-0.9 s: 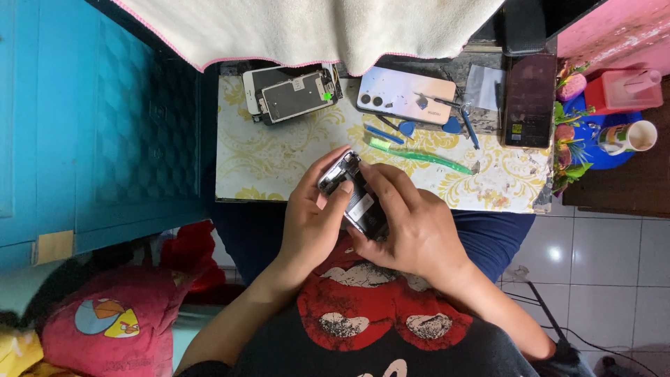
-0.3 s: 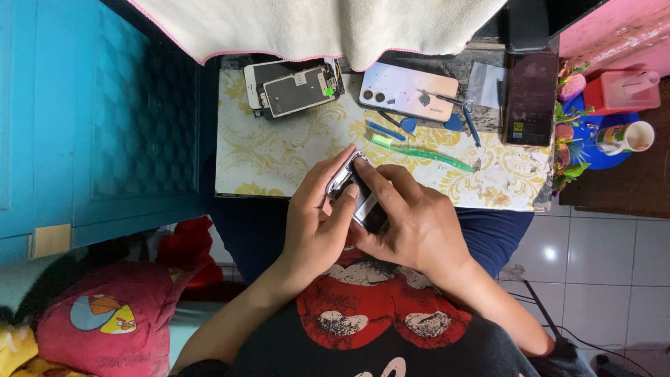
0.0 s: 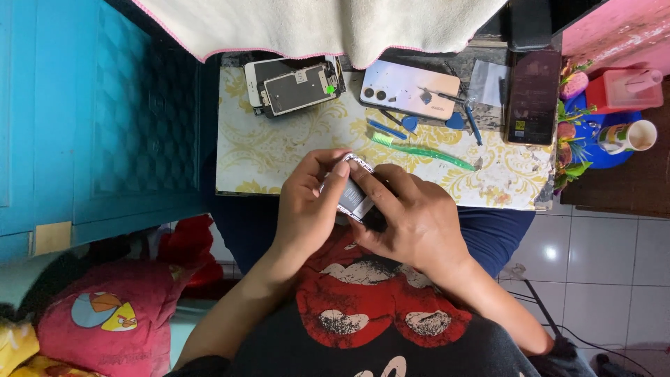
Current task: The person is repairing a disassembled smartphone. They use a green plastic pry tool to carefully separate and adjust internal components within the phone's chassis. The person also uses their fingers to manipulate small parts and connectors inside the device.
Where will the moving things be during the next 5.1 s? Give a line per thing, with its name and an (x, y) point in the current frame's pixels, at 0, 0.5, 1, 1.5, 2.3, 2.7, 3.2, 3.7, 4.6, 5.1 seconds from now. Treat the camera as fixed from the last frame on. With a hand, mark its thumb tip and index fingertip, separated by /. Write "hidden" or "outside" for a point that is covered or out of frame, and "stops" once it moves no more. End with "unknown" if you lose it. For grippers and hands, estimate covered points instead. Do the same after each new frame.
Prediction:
left hand: (346, 167)/(350, 151) (341, 160)/(352, 147) (337, 168)/(350, 154) (347, 173)/(349, 158) (340, 171)/(344, 162) (341, 169)/(346, 160) (340, 168)/(346, 158) (340, 172)/(347, 158) (342, 189)/(346, 166) (344, 181)/(344, 166)
right hand: (353, 221)/(355, 171) (356, 221)/(361, 170) (354, 223)/(357, 169) (353, 227)/(355, 174) (347, 223)/(358, 184) (349, 222)/(353, 177) (350, 220)/(351, 172) (348, 225)/(358, 179) (344, 230)/(360, 195) (344, 226)/(359, 193)

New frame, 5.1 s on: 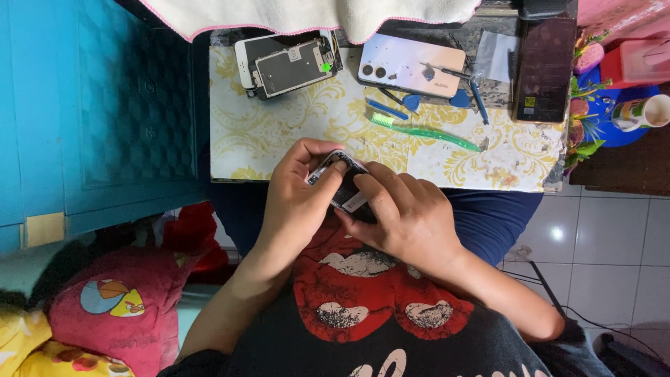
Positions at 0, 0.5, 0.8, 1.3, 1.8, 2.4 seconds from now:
open smartphone chassis with exposed battery: (348, 188) (351, 176) (353, 172) (358, 171) (355, 172) (353, 174)
left hand: (341, 165)/(342, 149) (343, 153)/(343, 127) (346, 166)/(346, 125) (357, 155)/(357, 126) (350, 145)/(352, 131) (346, 150)/(350, 132)
right hand: (342, 212)/(357, 177) (340, 198)/(355, 149) (344, 198)/(353, 143) (354, 194)/(364, 147) (352, 193)/(360, 154) (350, 195)/(356, 154)

